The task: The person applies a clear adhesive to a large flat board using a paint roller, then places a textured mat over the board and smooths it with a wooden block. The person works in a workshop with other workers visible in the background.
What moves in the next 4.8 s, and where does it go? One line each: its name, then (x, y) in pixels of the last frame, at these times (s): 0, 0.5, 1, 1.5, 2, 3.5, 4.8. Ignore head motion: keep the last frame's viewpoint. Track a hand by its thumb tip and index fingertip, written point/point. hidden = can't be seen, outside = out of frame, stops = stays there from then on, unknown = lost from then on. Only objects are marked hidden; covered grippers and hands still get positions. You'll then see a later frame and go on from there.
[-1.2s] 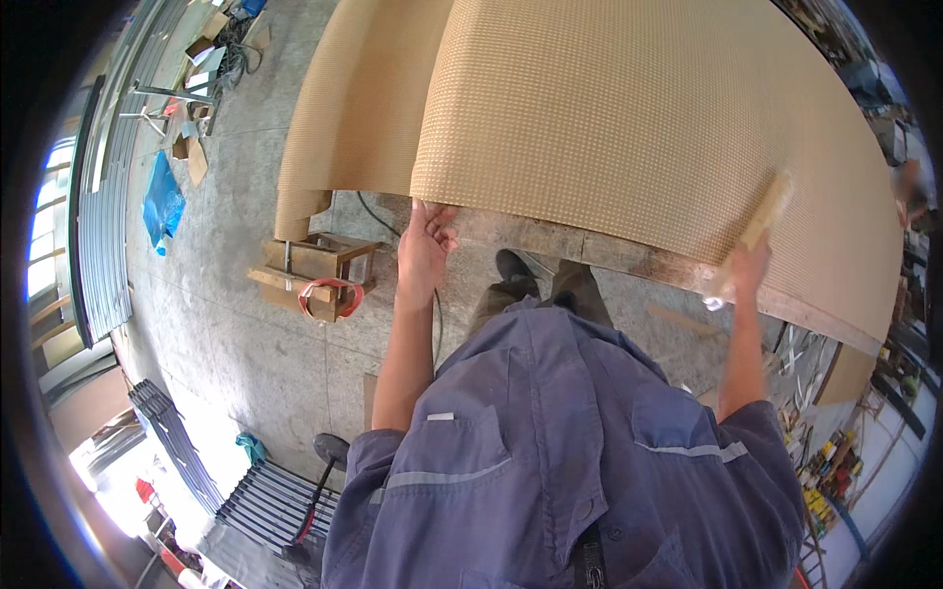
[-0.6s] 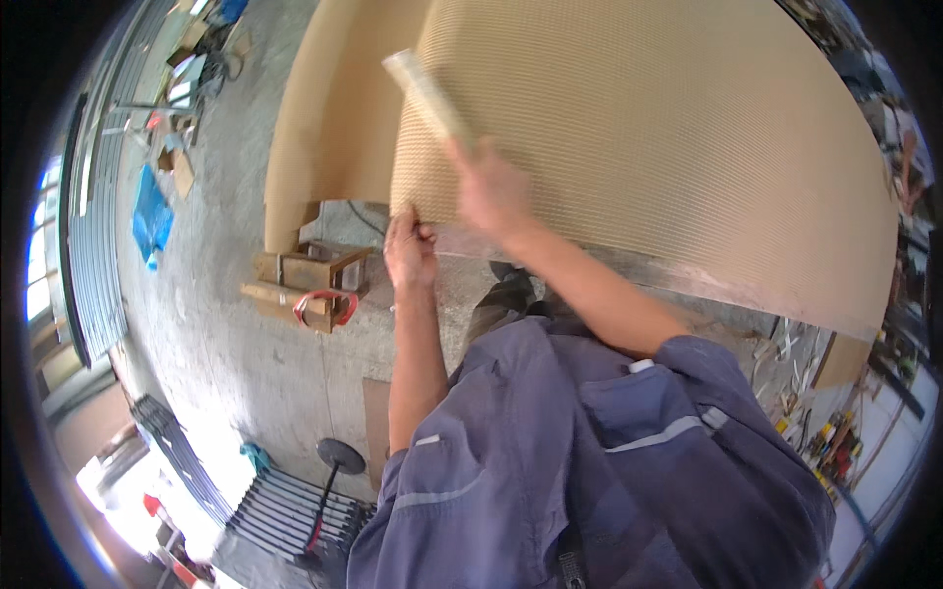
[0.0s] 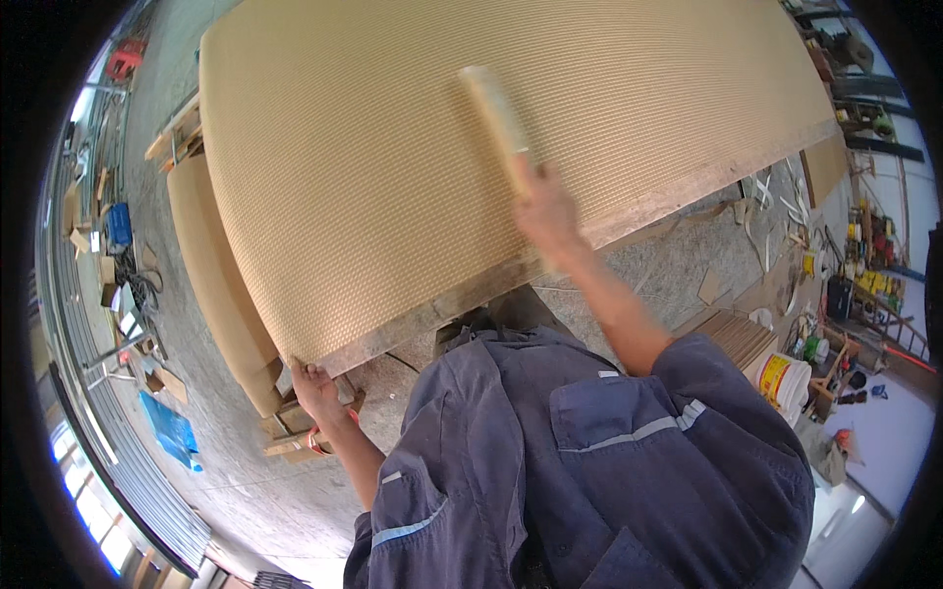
wooden smoothing block: (513, 159) (683, 116) (489, 11) outside (226, 141) (458, 140) (699, 126)
large tan textured mat: (516, 125) (504, 51) stops
left hand: (292, 359)/(297, 356) (280, 366)/(279, 369) (373, 231)/(346, 220) (378, 240)/(350, 227) (375, 238)/(346, 222) (358, 265)/(332, 249) (674, 136)/(658, 112)
right hand: (523, 199)/(525, 154) (670, 120)/(686, 99) (527, 24)/(502, 7) outside (235, 135)/(232, 129) (481, 161)/(460, 127) (698, 156)/(703, 127)

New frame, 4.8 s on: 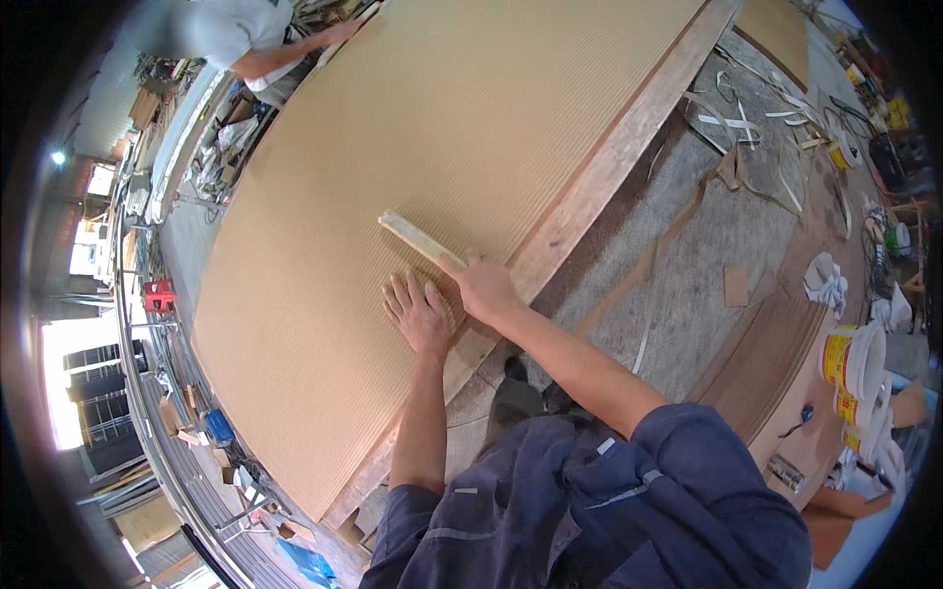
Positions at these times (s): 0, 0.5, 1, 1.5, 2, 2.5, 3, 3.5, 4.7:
wooden smoothing block: (439, 258) (507, 204) (499, 220) (490, 192) (551, 61) outside outside outside outside
left hand: (432, 287)/(407, 275) (499, 180)/(455, 174) (493, 199)/(445, 206) (488, 174)/(458, 186) (553, 53)/(527, 51) outside outside outside outside
right hand: (466, 286)/(444, 254) (554, 207)/(541, 184) (766, 250)/(760, 259) (789, 186)/(785, 187) (793, 165)/(789, 173) (774, 86)/(772, 92) (787, 76)/(784, 81) (768, 35)/(765, 39) outside

